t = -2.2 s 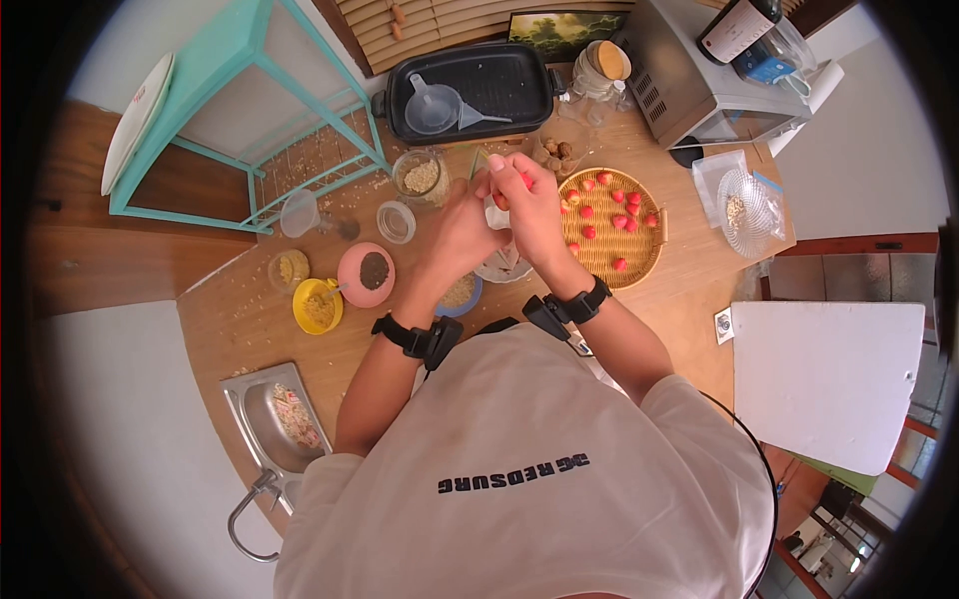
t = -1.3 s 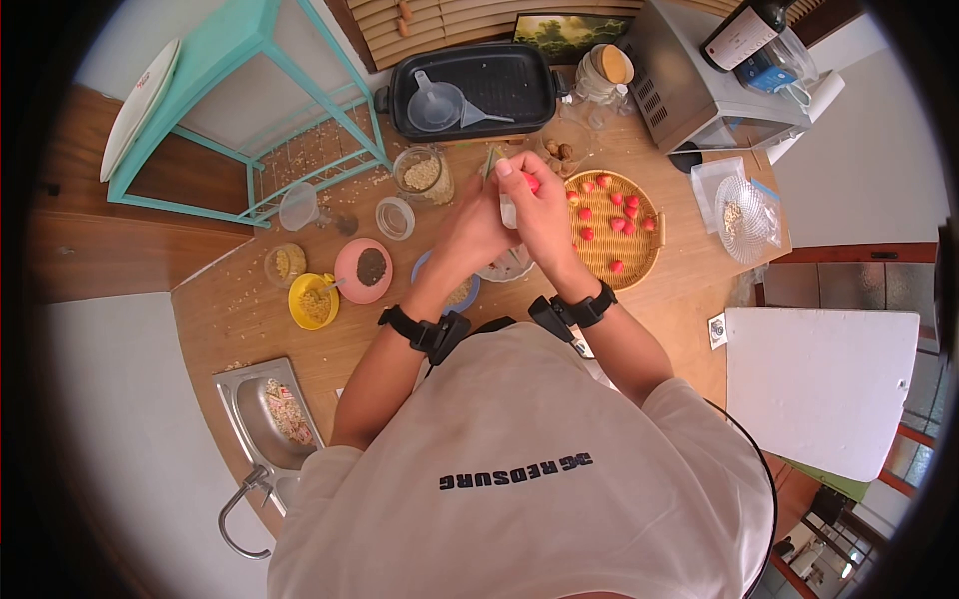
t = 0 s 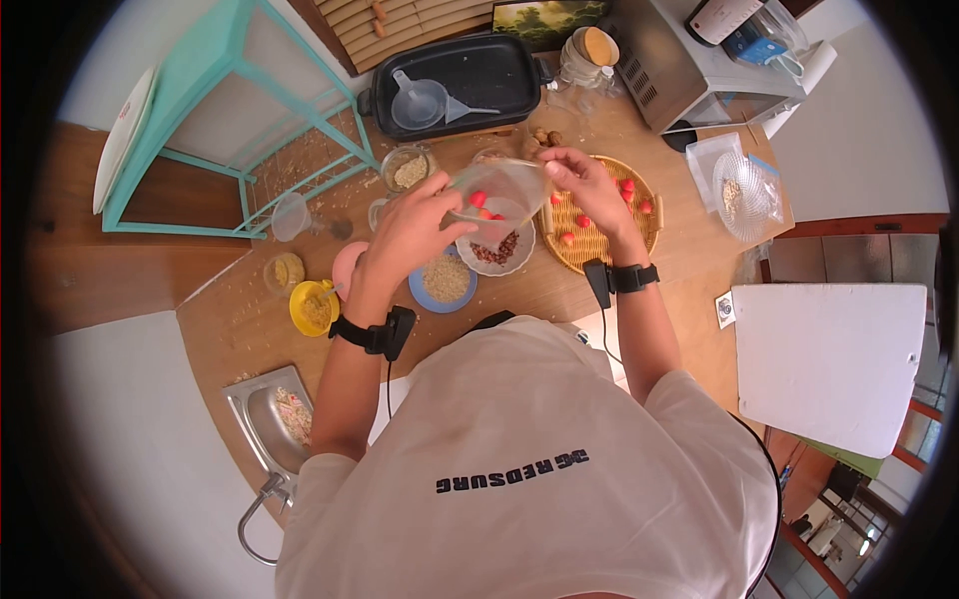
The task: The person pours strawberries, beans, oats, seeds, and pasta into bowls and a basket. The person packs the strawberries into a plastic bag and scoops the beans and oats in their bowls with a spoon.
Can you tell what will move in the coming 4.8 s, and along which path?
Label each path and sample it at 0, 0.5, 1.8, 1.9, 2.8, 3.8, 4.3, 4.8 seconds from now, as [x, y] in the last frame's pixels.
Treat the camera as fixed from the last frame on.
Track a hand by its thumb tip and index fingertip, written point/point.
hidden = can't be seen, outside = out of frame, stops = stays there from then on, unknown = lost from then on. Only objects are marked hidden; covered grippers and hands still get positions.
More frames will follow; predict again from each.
clear zip plastic bag: [499, 198] [497, 204] [491, 217] [490, 218] [483, 214] [487, 227] [489, 225] [490, 212]
handful of strawberries: [482, 204] hidden [465, 218] [465, 215] [462, 221] hidden hidden hidden
handful of strawberries: [626, 192] [608, 187] [597, 193] [596, 193] [503, 181] [482, 193] [485, 213] [489, 205]
left hand: [470, 233]/[453, 213] [459, 236]/[454, 225] [448, 234]/[467, 207] [445, 232]/[466, 208] [445, 238]/[455, 213] [458, 238]/[462, 223] [464, 237]/[468, 220] [459, 228]/[456, 207]
right hand: [551, 167]/[547, 161] [580, 182]/[604, 165] [614, 174]/[602, 166] [609, 174]/[598, 162] [499, 193]/[477, 143] [472, 194]/[475, 181] [486, 152]/[475, 150] [524, 144]/[502, 142]

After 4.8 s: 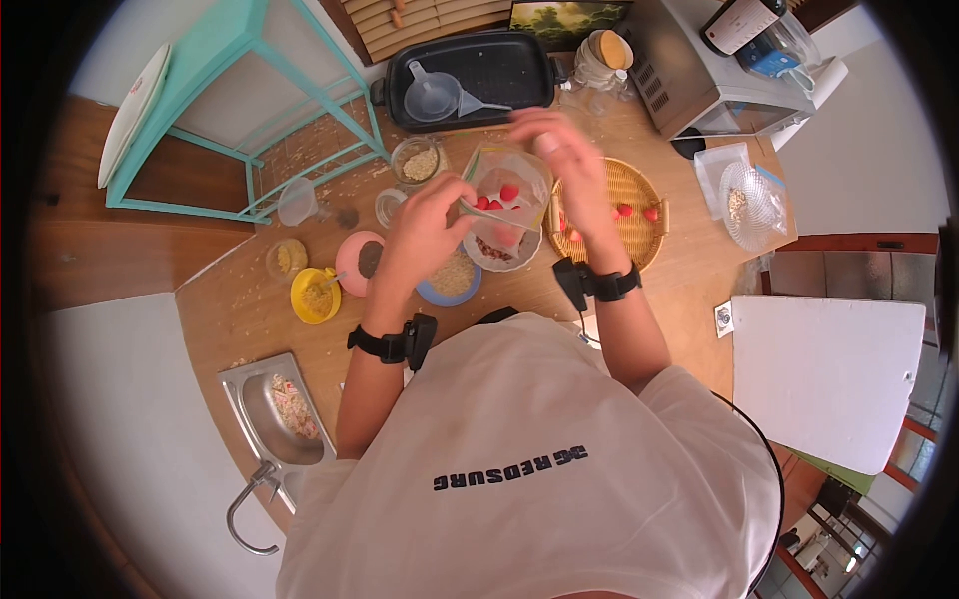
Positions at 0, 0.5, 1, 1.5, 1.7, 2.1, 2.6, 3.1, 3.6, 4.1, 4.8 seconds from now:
handful of strawberries: [637, 211] [634, 210] [619, 207] [593, 169] [516, 183] [528, 151] [480, 207] hidden hidden hidden hidden
handful of strawberries: hidden [573, 235] [573, 235] [573, 235] [573, 235] [573, 235] [573, 235] [573, 235] [567, 218] [562, 204] [561, 211]
right hand: [542, 138]/[519, 135] [612, 210]/[628, 198] [599, 209]/[611, 202] [584, 164]/[589, 163] [515, 187]/[524, 163] [518, 165]/[514, 135] [483, 195]/[472, 168] [602, 231]/[613, 222] [556, 228]/[557, 193] [558, 214]/[557, 194] [558, 214]/[557, 203]

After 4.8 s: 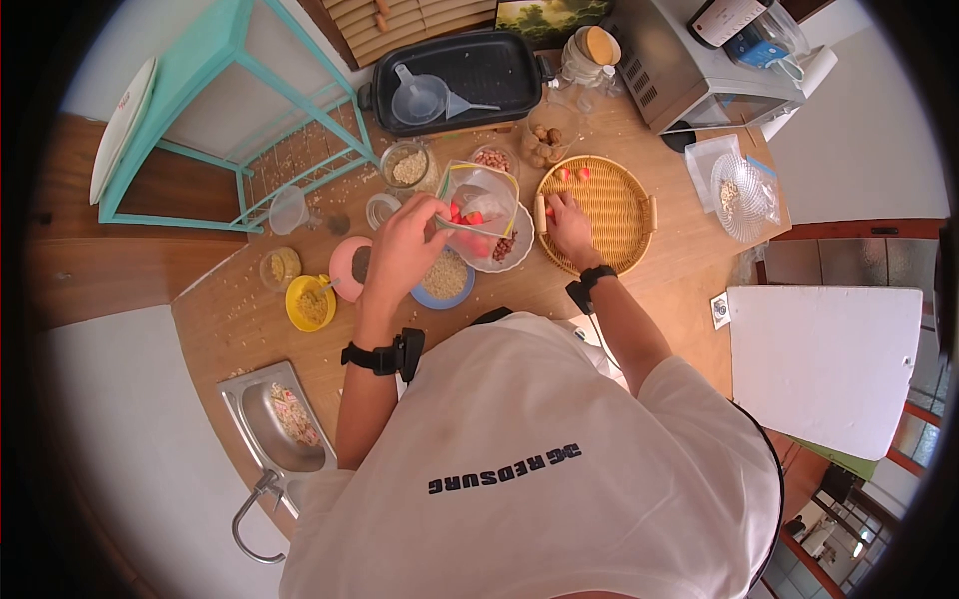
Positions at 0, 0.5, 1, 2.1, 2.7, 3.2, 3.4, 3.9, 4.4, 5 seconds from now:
clear zip plastic bag: [479, 207] [484, 203] [482, 206] [488, 211] [488, 208] [478, 207] [475, 206] [481, 206] [463, 209] [520, 163]
handful of strawberries: [551, 211] [581, 246] [569, 223] [472, 187] [468, 217] [455, 213] [455, 208] [461, 210] hidden hidden
pair of strawberries: [574, 174] [574, 174] [574, 174] hidden hidden [571, 170] [561, 176] [581, 127] [463, 185] hidden
left hand: [449, 230]/[446, 215] [454, 227]/[451, 211] [451, 230]/[448, 214] [456, 232]/[453, 216] [457, 232]/[452, 215] [447, 234]/[442, 218] [444, 232]/[439, 216] [452, 230]/[448, 211] [441, 234]/[436, 213] [457, 219]/[444, 164]
right hand: [549, 213]/[548, 202] [578, 251]/[582, 242] [568, 230]/[568, 222] [490, 189]/[489, 155] [504, 175]/[497, 149] [565, 175]/[571, 167] [555, 182]/[562, 171] [585, 131]/[589, 118] [462, 201]/[467, 149] [575, 170]/[569, 139]

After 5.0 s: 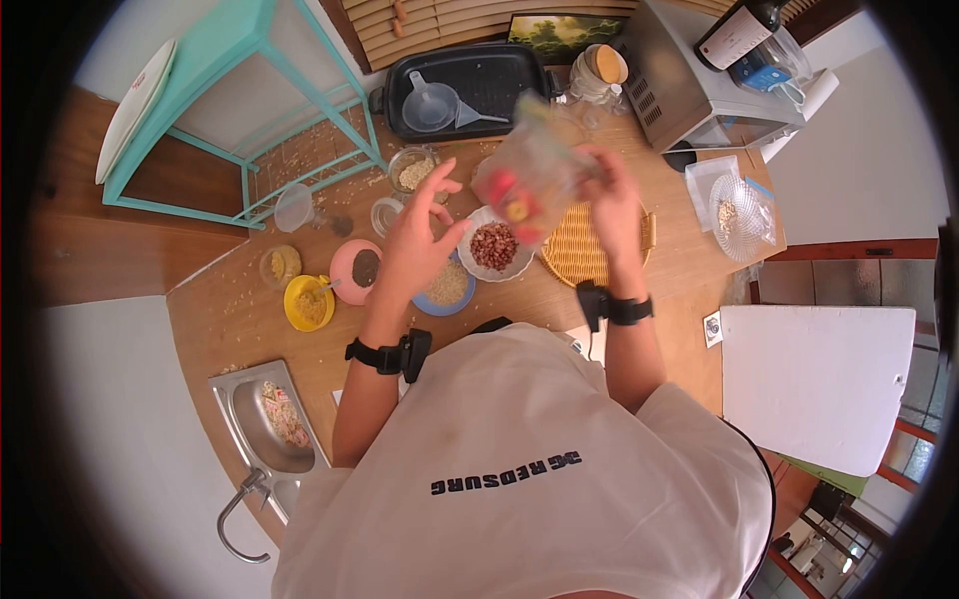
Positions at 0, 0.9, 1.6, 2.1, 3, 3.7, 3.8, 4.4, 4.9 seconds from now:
clear zip plastic bag: [527, 175] [630, 129] stops
metal spoon: hidden [322, 290] [322, 290] [321, 290] [300, 295] [437, 221] [475, 209] [524, 225] [522, 215]
left hand: [467, 225]/[458, 171] [449, 256]/[446, 232] [427, 259]/[426, 240] [329, 277]/[332, 274] [300, 314]/[301, 299] [307, 273]/[311, 267] [347, 260]/[354, 257] [470, 250]/[474, 235] [451, 249]/[450, 227]
right hand: [583, 183]/[578, 154] [596, 180]/[594, 183] [558, 278]/[557, 267] [448, 234]/[455, 229] [293, 299]/[297, 294] [475, 202]/[459, 211] [518, 193]/[498, 200] [528, 221]/[524, 227] [526, 208]/[524, 216]

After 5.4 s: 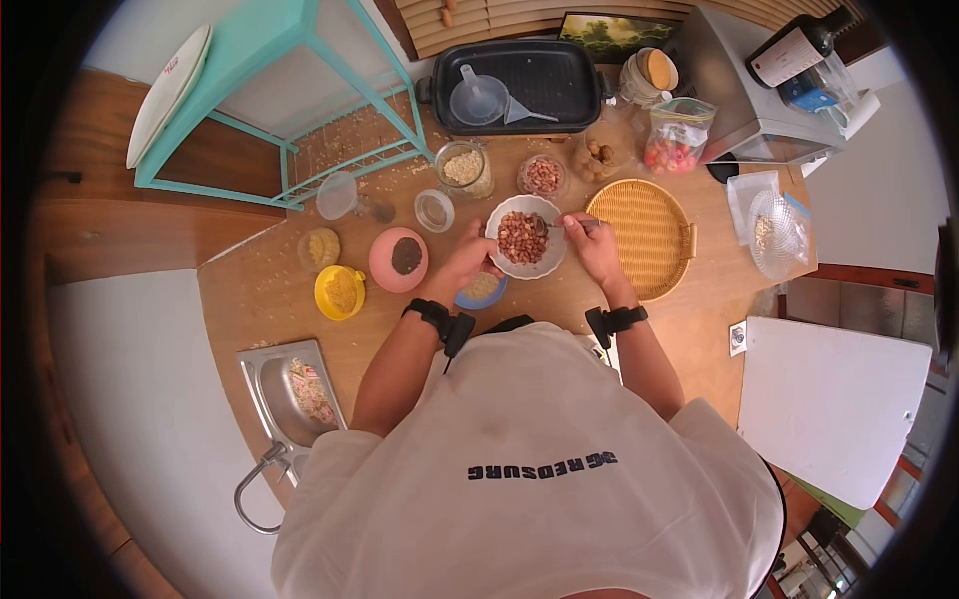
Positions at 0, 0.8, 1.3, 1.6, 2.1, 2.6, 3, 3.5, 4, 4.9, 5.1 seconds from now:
left hand: [497, 248]/[496, 224] [507, 240]/[508, 224] [519, 212]/[534, 187] [522, 208]/[527, 191] [435, 279]/[441, 279] [435, 272]/[435, 269] [431, 257]/[445, 260] [429, 247]/[440, 257] stops
right hand: [566, 219]/[561, 223] [582, 229]/[573, 234] [588, 222]/[578, 231] [586, 217]/[575, 226] [580, 216]/[569, 225] [568, 223]/[569, 225] [575, 225]/[569, 230] [583, 219]/[573, 225] [577, 218]/[565, 225] [568, 224]/[568, 230] [570, 224]/[564, 230]

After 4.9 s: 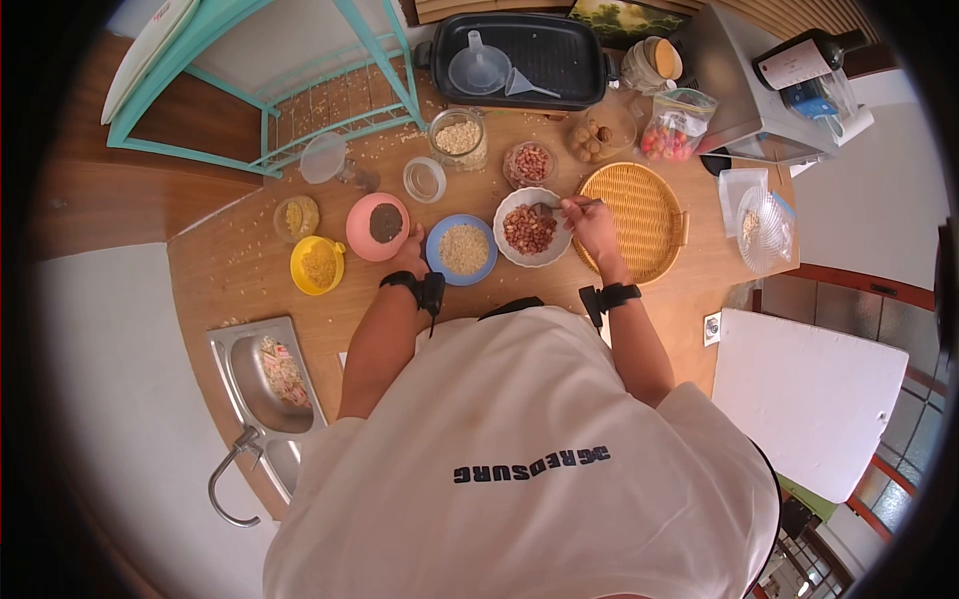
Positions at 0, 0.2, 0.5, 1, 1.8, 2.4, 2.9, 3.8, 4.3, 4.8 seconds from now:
metal spoon: [565, 207] [565, 209] [569, 210] [571, 182] [570, 212] [569, 191] [569, 211] [580, 166] [577, 163] [558, 209]
right hand: [565, 202]/[564, 208] [568, 202]/[560, 208] [586, 197]/[573, 204] [594, 172]/[582, 177] [584, 199]/[572, 205] [590, 179]/[580, 187] [578, 196]/[566, 203] [594, 161]/[582, 161] [588, 166]/[577, 163] [563, 201]/[557, 206]

